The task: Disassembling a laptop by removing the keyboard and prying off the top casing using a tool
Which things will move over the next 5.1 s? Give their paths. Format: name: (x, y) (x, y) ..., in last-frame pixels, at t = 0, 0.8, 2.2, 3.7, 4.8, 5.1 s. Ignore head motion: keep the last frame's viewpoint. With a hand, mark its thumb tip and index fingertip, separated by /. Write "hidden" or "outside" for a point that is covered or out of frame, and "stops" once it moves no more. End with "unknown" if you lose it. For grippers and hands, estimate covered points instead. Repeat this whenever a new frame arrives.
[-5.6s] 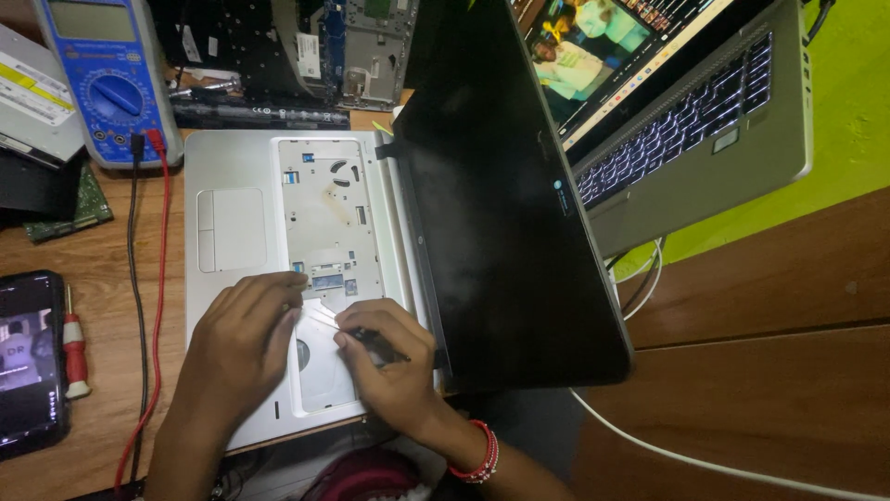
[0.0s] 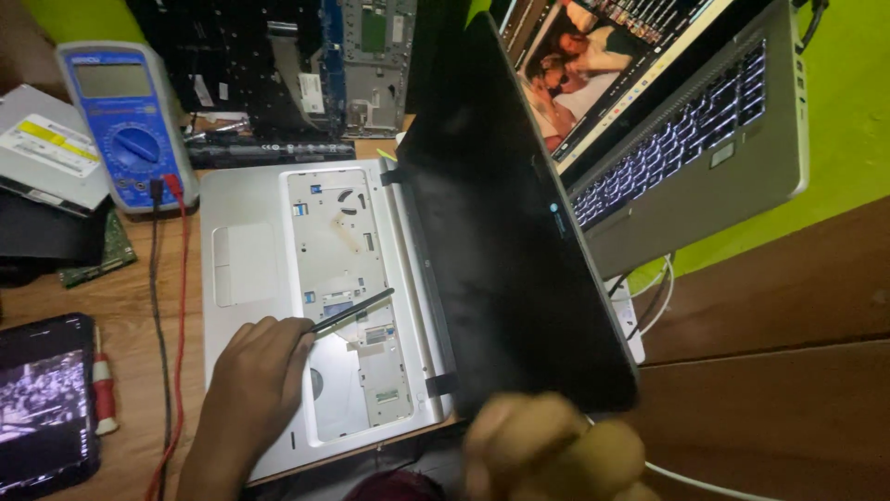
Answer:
black tweezers: (348, 313) (341, 297) (350, 367) (385, 361) (365, 365) (363, 365)
left hand: (309, 339)/(313, 340) (300, 338)/(311, 336) (316, 339)/(314, 338) (302, 326)/(296, 312) (314, 334)/(311, 313) (316, 333)/(316, 329)

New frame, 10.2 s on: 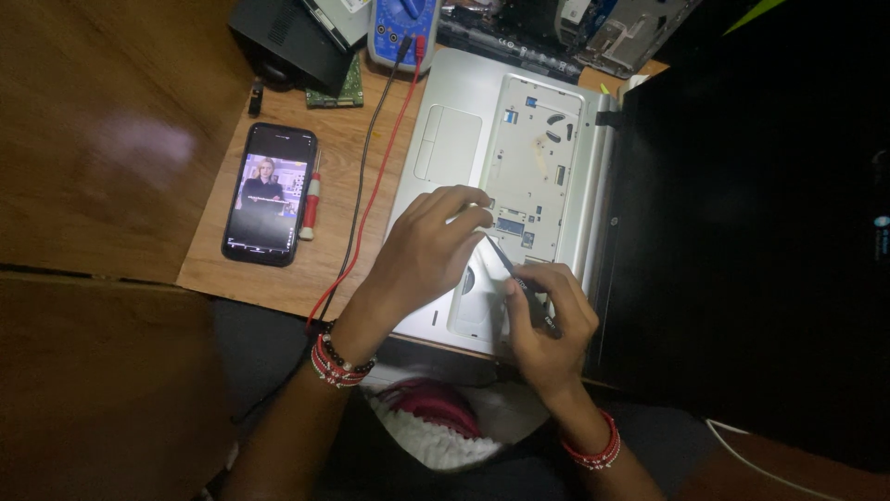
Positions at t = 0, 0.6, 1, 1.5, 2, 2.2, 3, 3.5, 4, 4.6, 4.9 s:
black tweezers: (521, 284) (522, 282) (524, 282) (521, 281) (518, 279) (515, 279) (511, 287) (509, 287) (511, 283) (560, 306) (563, 301)
left hand: (478, 231)/(489, 229) (483, 241)/(485, 241) (484, 243)/(480, 241) (484, 237)/(483, 231) (482, 235)/(488, 234) (480, 233)/(487, 236) (494, 242)/(493, 232) (494, 244)/(498, 227) (495, 243)/(497, 226) (474, 214)/(476, 205) (471, 215)/(478, 209)
right hand: (509, 277)/(512, 272) (511, 274)/(511, 270) (513, 276)/(510, 270) (513, 277)/(510, 267) (511, 275)/(509, 264) (505, 276)/(503, 265) (498, 279)/(488, 260) (497, 278)/(488, 264) (497, 280)/(494, 260) (539, 289)/(536, 271) (554, 300)/(550, 286)

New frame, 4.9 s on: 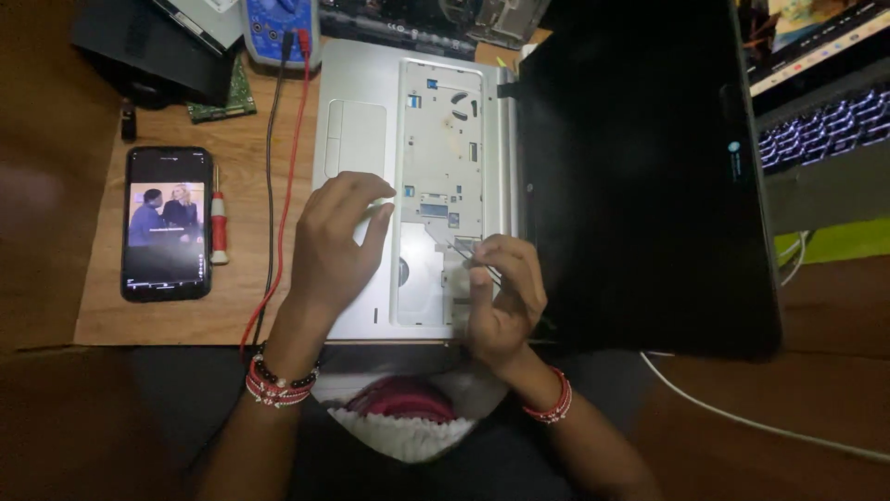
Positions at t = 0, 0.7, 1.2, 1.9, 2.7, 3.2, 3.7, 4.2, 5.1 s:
black tweezers: (489, 271) (499, 367) (489, 355) (484, 343) (483, 332) (505, 359) (567, 376) (571, 363) (467, 404)
silver laptop without keyboard: (513, 193) (513, 193) (513, 193) (513, 193) (513, 193) (513, 193) (518, 196) (516, 199) (382, 234)
left hand: (388, 205)/(394, 198) (352, 194)/(359, 184) (361, 197)/(361, 183) (362, 197)/(361, 182) (365, 198)/(362, 183) (361, 204)/(316, 157) (348, 203)/(305, 165) (329, 198)/(324, 163) (187, 316)/(186, 154)
right hand: (480, 272)/(476, 260) (482, 346)/(489, 350) (469, 351)/(474, 349) (457, 336)/(462, 338) (455, 332)/(454, 333) (495, 362)/(490, 355) (556, 353)/(571, 348) (551, 334)/(574, 358) (439, 391)/(446, 416)

